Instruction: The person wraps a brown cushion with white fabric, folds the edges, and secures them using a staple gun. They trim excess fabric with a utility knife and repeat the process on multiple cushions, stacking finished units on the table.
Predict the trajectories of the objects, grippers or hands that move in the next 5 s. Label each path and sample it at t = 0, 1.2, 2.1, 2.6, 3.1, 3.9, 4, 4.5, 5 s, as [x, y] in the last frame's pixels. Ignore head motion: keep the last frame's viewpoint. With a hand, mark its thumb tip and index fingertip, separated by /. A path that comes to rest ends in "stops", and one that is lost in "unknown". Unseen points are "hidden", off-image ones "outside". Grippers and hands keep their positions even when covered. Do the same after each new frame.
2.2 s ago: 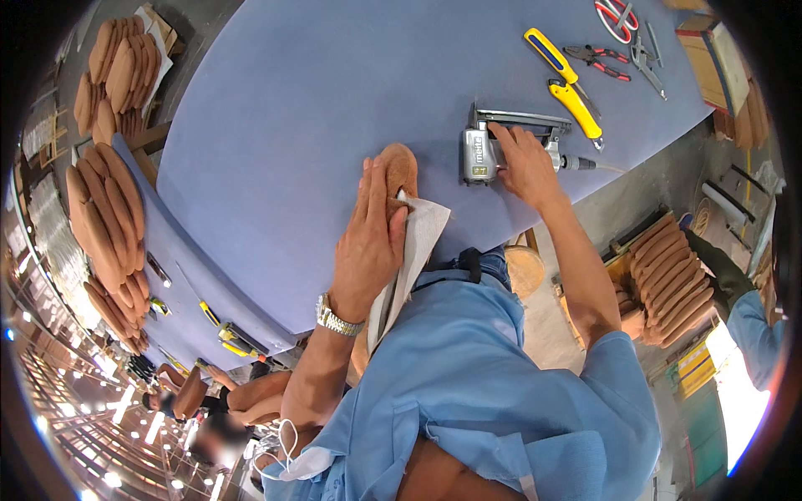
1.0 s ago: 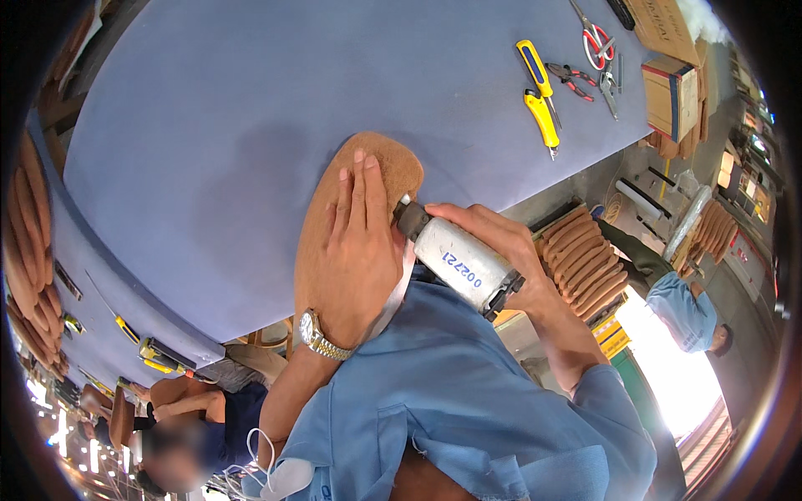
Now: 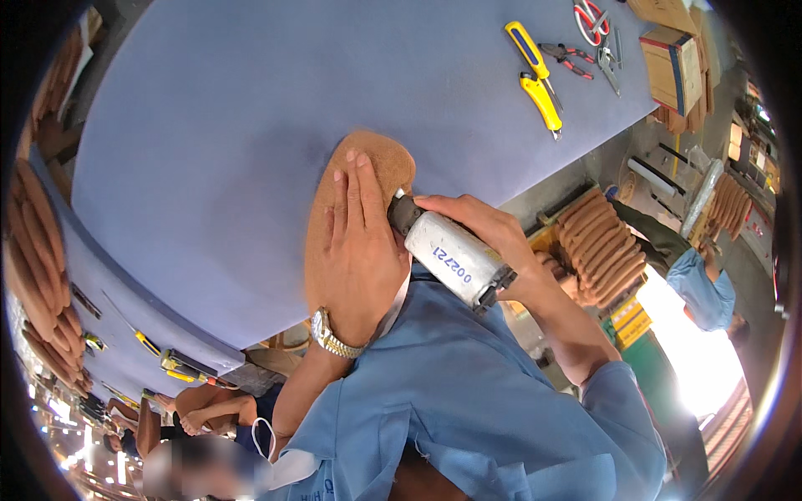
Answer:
silver pneumatic staple gun: [451, 253] [448, 260] [447, 246] [453, 258] [452, 263] [445, 261] [444, 262] [441, 270] [435, 282]
left hand: [398, 229]/[364, 154] [384, 236]/[349, 172] [388, 236]/[356, 176] [384, 239]/[340, 189] [386, 243]/[347, 188] [335, 222]/[329, 179] [339, 226]/[333, 181] [375, 253]/[330, 206] [372, 260]/[333, 208]
right hand: [440, 276]/[421, 199] [441, 279]/[419, 207] [446, 275]/[421, 206] [444, 283]/[422, 212] [442, 285]/[420, 213] [431, 282]/[406, 223] [434, 280]/[409, 221] [431, 287]/[414, 225] [430, 303]/[404, 235]

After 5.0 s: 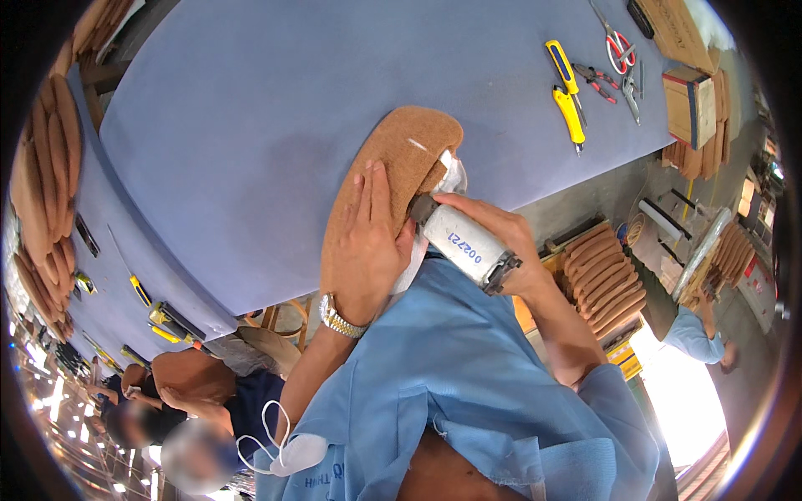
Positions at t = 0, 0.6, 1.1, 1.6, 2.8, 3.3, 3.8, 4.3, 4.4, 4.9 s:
brown cushion with white fabric backing: [386, 204] [388, 204] [390, 201] [385, 210] [370, 227] stops
silver pneumatic staple gun: [464, 243] [458, 253] [459, 264] [445, 255] [470, 196] [477, 227] [479, 214] [485, 221] [484, 220] [478, 216]
left hand: [401, 224]/[375, 163] [400, 230]/[380, 163] [398, 232]/[382, 164] [352, 276]/[318, 217] [397, 333]/[390, 320] [416, 364]/[397, 351] [433, 334]/[428, 332] [428, 329]/[427, 325] [428, 334]/[427, 331] [306, 280]/[302, 260]
right hand: [455, 266]/[441, 193] [449, 275]/[436, 204] [452, 289]/[435, 219] [454, 245]/[446, 195] [462, 180]/[454, 149] [462, 205]/[434, 166] [470, 203]/[443, 169] [475, 210]/[445, 175] [474, 209]/[446, 176] [466, 195]/[443, 163]

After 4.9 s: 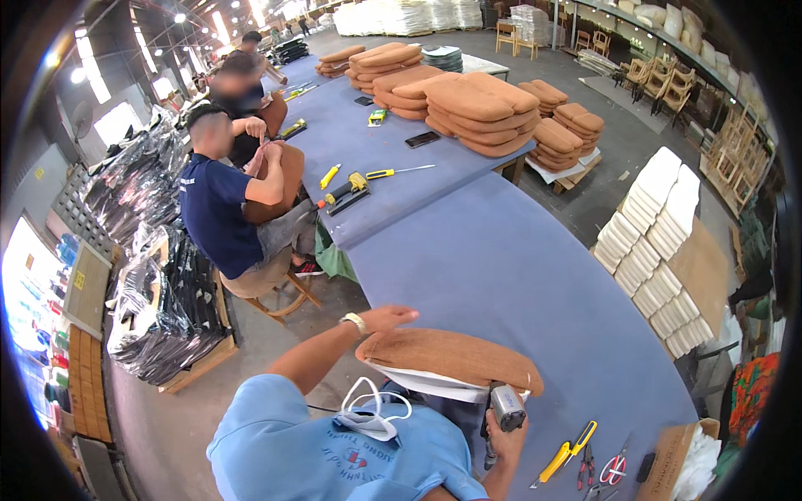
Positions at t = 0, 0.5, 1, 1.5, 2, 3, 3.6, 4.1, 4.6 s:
brown cushion with white fabric backing: [451, 362] [458, 355] [452, 339] [457, 363] [455, 358] hidden [481, 348] [515, 347] hidden
silver pneumatic staple gun: [505, 408] [514, 376] [496, 335] [515, 400] [500, 383] stops
left hand: [415, 315]/[414, 315] [424, 342]/[425, 340] [401, 329]/[398, 341] [416, 341]/[414, 354] [410, 335]/[407, 344] [246, 238]/[318, 221] [202, 213]/[317, 225] [246, 250]/[346, 242] [424, 266]/[443, 250]
right hand: [488, 417]/[508, 394] [506, 394]/[527, 378] [494, 366]/[515, 349] [504, 417]/[522, 404] [529, 359]/[535, 358] [529, 359]/[545, 349] [528, 369]/[545, 358] [489, 374]/[487, 379] [500, 388]/[493, 400]

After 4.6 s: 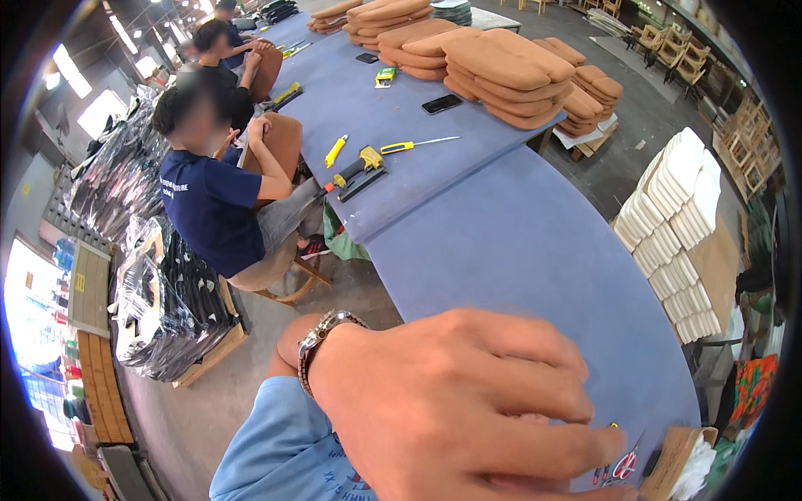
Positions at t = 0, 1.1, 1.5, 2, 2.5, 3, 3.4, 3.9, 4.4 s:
brown cushion with white fabric backing: hidden [490, 367] [485, 365] [482, 364] [480, 358] [499, 354] [506, 350] [500, 356] [499, 359]
silver pneumatic staple gun: [546, 414] [546, 414] [546, 414] [546, 414] [546, 414] [546, 414] [546, 414] [552, 396] [547, 385]
left hand: [582, 500]/[610, 492] [516, 347]/[515, 340] [497, 326]/[495, 327] [508, 326]/[506, 325] [524, 326]/[526, 326] [507, 360]/[517, 331] [501, 364]/[518, 326] stops
right hand: [531, 392]/[523, 402] [530, 374]/[533, 368] [548, 378]/[545, 374] [506, 363]/[504, 370] [520, 356]/[509, 365] [513, 358]/[504, 360] [512, 374]/[506, 372] [526, 414]/[549, 406] [515, 400]/[538, 380]

